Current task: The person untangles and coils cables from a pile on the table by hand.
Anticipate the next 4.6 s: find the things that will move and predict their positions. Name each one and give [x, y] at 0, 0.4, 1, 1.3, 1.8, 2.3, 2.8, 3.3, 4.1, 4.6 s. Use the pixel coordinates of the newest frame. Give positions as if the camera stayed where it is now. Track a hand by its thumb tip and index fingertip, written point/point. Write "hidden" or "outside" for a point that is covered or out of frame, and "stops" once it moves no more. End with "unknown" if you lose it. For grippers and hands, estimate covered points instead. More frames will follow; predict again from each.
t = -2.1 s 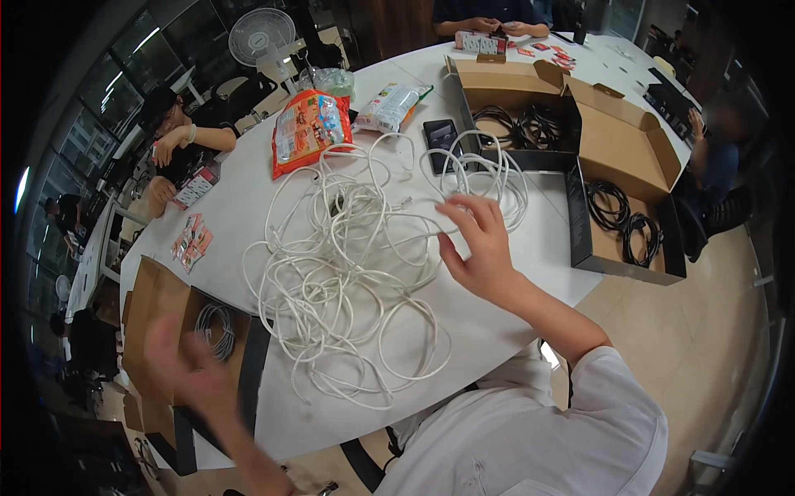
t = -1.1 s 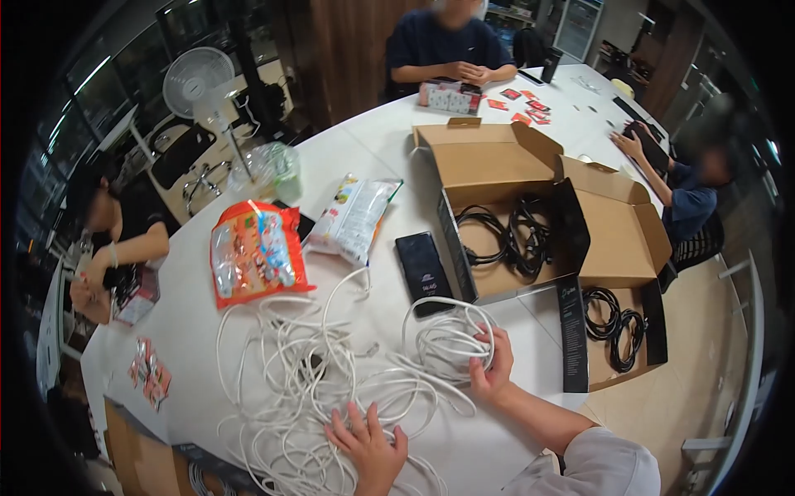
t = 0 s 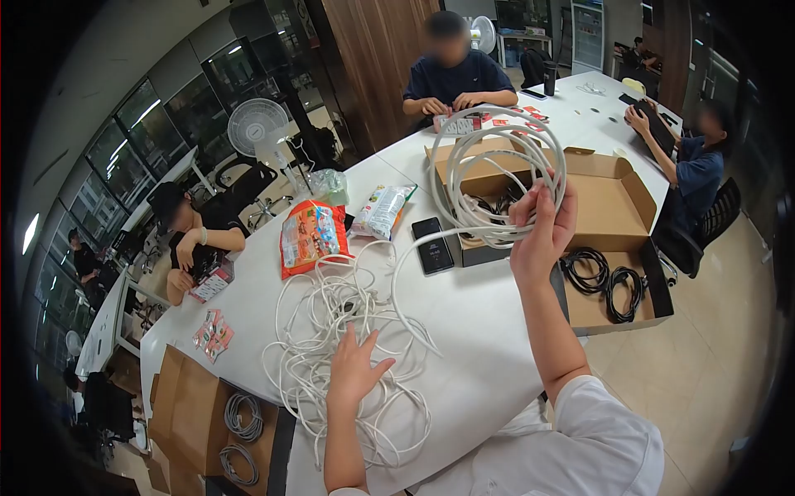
white cable coil: [497, 180] [424, 219] [376, 241] [373, 243] [385, 275] [400, 267] [394, 273] [408, 288] [418, 261] [406, 256]
left hand: [391, 362]/[373, 331] [387, 286]/[376, 256] [363, 271]/[361, 269] [358, 271]/[357, 272] [358, 282]/[354, 280] [371, 296]/[363, 275] [359, 313]/[337, 274] [383, 311]/[371, 277] [383, 356]/[385, 300] [274, 297]/[285, 295]
right hand: [544, 193]/[542, 174] [473, 202]/[447, 195] [439, 215]/[418, 205] [424, 229]/[414, 216] [452, 211]/[449, 210] [501, 182]/[500, 171] [547, 175]/[546, 166] [444, 253]/[431, 248] [438, 247]/[430, 235] [468, 207]/[464, 202]

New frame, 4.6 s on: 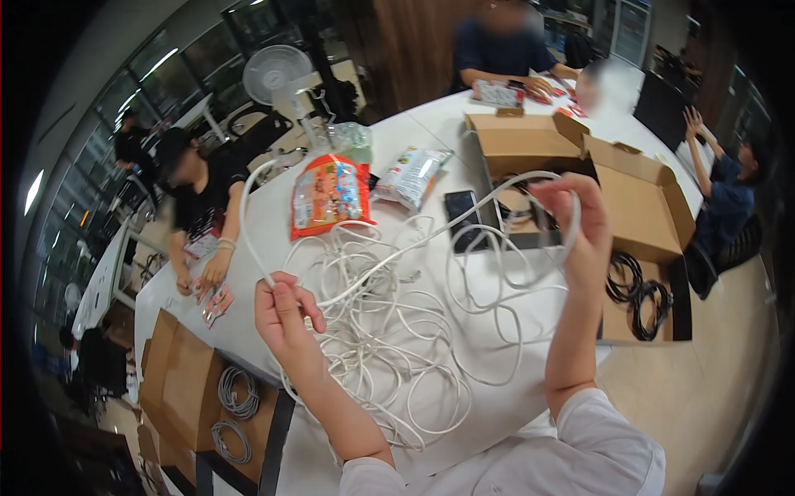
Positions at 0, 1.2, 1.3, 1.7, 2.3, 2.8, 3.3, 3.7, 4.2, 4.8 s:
white cable coil: [478, 254] [512, 270] [519, 273] [490, 251] [406, 279] [367, 251] [354, 262] [387, 262] [430, 278] [426, 277]
left hand: [285, 283]/[300, 280] [378, 333]/[376, 326] [390, 334]/[391, 324] [432, 287]/[435, 280] [313, 270]/[332, 264] [281, 289]/[308, 249] [273, 301]/[282, 277] [364, 304]/[352, 284] [416, 313]/[394, 285] [387, 274]/[401, 271]
right hand: [551, 199]/[545, 191] [399, 322]/[381, 274] [419, 314]/[419, 283] [536, 185]/[515, 190] [429, 308]/[419, 308] [412, 275]/[394, 257] [426, 300]/[409, 280] [441, 253]/[431, 202] [467, 226]/[455, 207] [441, 245]/[436, 208]

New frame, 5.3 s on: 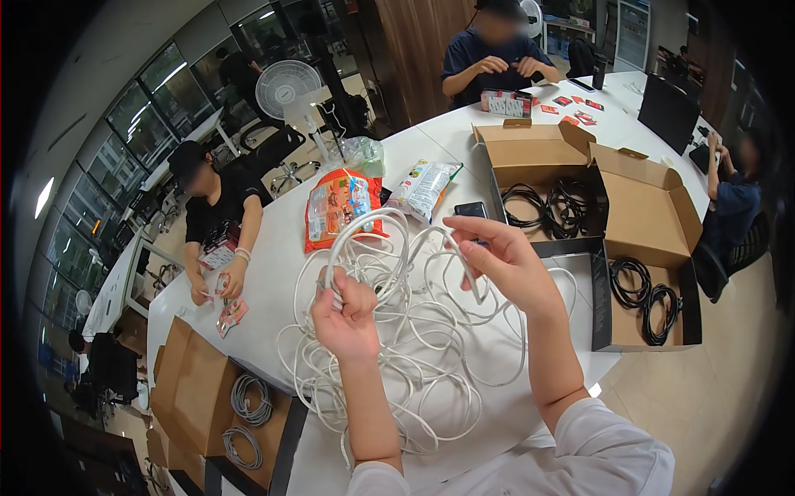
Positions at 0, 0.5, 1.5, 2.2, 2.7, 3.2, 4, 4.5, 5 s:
white cable coil: [391, 260] [425, 256] [372, 268] [346, 266] [394, 280] [427, 298] [342, 275] [381, 279] [438, 299]
left hand: [329, 288]/[341, 287] [398, 276]/[408, 280] [351, 281]/[372, 307] [285, 293]/[316, 327] [333, 283]/[340, 325] [408, 293]/[417, 270] [308, 290]/[313, 283] [335, 288]/[344, 285] [418, 279]/[429, 266]
right hand: [463, 249]/[448, 226] [462, 247]/[453, 210] [427, 281]/[421, 248] [418, 270]/[415, 239] [463, 233]/[441, 209] [437, 285]/[439, 230] [394, 392]/[369, 337] [462, 218]/[421, 239] [469, 267]/[448, 257]

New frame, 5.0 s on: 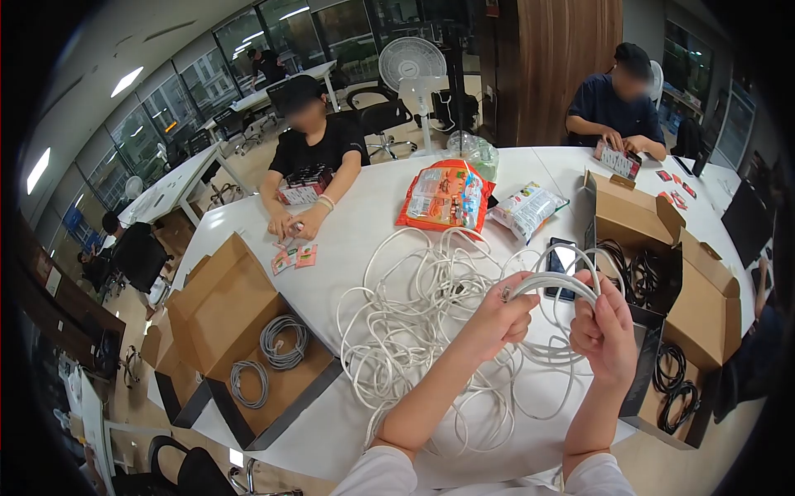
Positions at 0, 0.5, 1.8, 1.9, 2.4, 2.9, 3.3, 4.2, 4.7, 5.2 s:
white cable coil: [550, 316] [538, 311] [552, 315] [556, 319] [516, 272] [495, 266] [515, 277] [546, 291] [539, 293] [486, 257]
left hand: [535, 292]/[546, 284] [515, 279]/[519, 268] [500, 327]/[562, 299] [512, 335]/[557, 315] [463, 261]/[466, 274] [437, 265]/[437, 280] [444, 269]/[446, 289] [491, 265]/[509, 289] [480, 260]/[494, 282] [414, 245]/[427, 257]
right hand: [598, 298]/[578, 282] [543, 349]/[531, 347] [611, 277]/[591, 293] [611, 278]/[592, 292] [601, 282]/[592, 260] [578, 290]/[585, 275] [593, 286]/[591, 286] [639, 333]/[615, 328] [528, 403]/[532, 395] [548, 368]/[549, 313]

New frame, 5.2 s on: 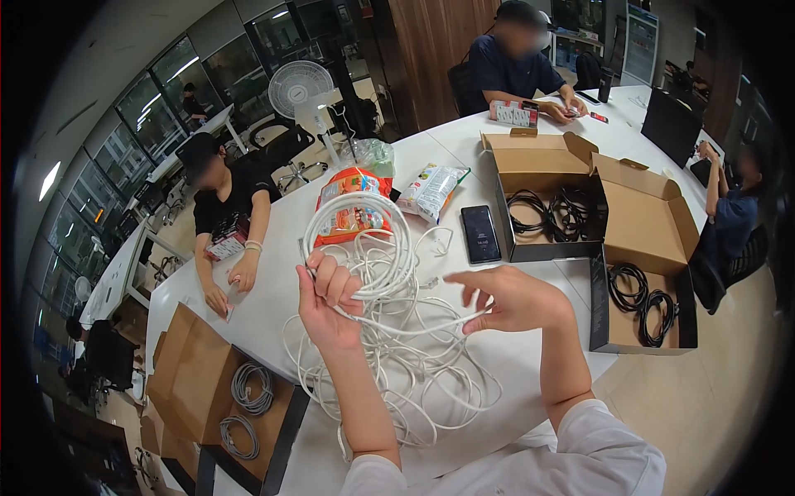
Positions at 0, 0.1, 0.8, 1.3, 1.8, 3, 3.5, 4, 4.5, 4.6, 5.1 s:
white cable coil: [364, 252] [370, 252] [444, 261] [446, 266] [440, 263] [455, 270] [456, 288] [447, 291] [449, 292] [447, 292] [435, 282]
left hand: [299, 263]/[311, 270] [306, 263]/[317, 271] [372, 262]/[397, 282] [370, 273]/[408, 299] [363, 262]/[393, 286] [374, 261]/[400, 293] [430, 278]/[431, 259] [407, 287]/[419, 253] [417, 265]/[403, 257] [412, 263]/[408, 258] [409, 269]/[409, 279]
right hand: [467, 333]/[451, 282] [473, 337]/[446, 256] [506, 211]/[467, 249] [486, 222]/[503, 263] [483, 219]/[472, 243] [486, 268]/[489, 205] [475, 293]/[455, 255] [470, 298]/[450, 246] [474, 300]/[453, 270] [470, 299]/[451, 270] [457, 277]/[452, 237]

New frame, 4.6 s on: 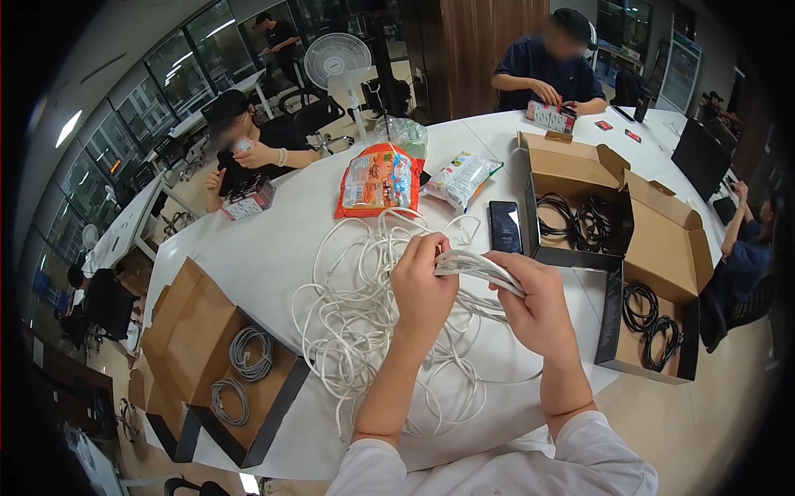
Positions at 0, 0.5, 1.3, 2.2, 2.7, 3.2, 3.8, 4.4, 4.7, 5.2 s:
white cable coil: [479, 280] [468, 268] [425, 228] [482, 284] [483, 297] [501, 296] [487, 295] stops
left hand: [446, 245]/[443, 240] [444, 251]/[442, 262] [374, 236]/[381, 258] [451, 270]/[464, 263] [475, 260]/[477, 252] [491, 294]/[486, 288] [432, 273]/[446, 273] [435, 279]/[438, 279] [463, 280]/[452, 272] [472, 286]/[448, 277]
right hand: [503, 291]/[489, 258] [491, 267]/[491, 226] [518, 252]/[494, 250] [504, 302]/[498, 282] [480, 343]/[471, 309] [519, 350]/[516, 336] [521, 340]/[493, 311] [515, 352]/[483, 314] [515, 336]/[505, 328] [516, 320]/[511, 314]

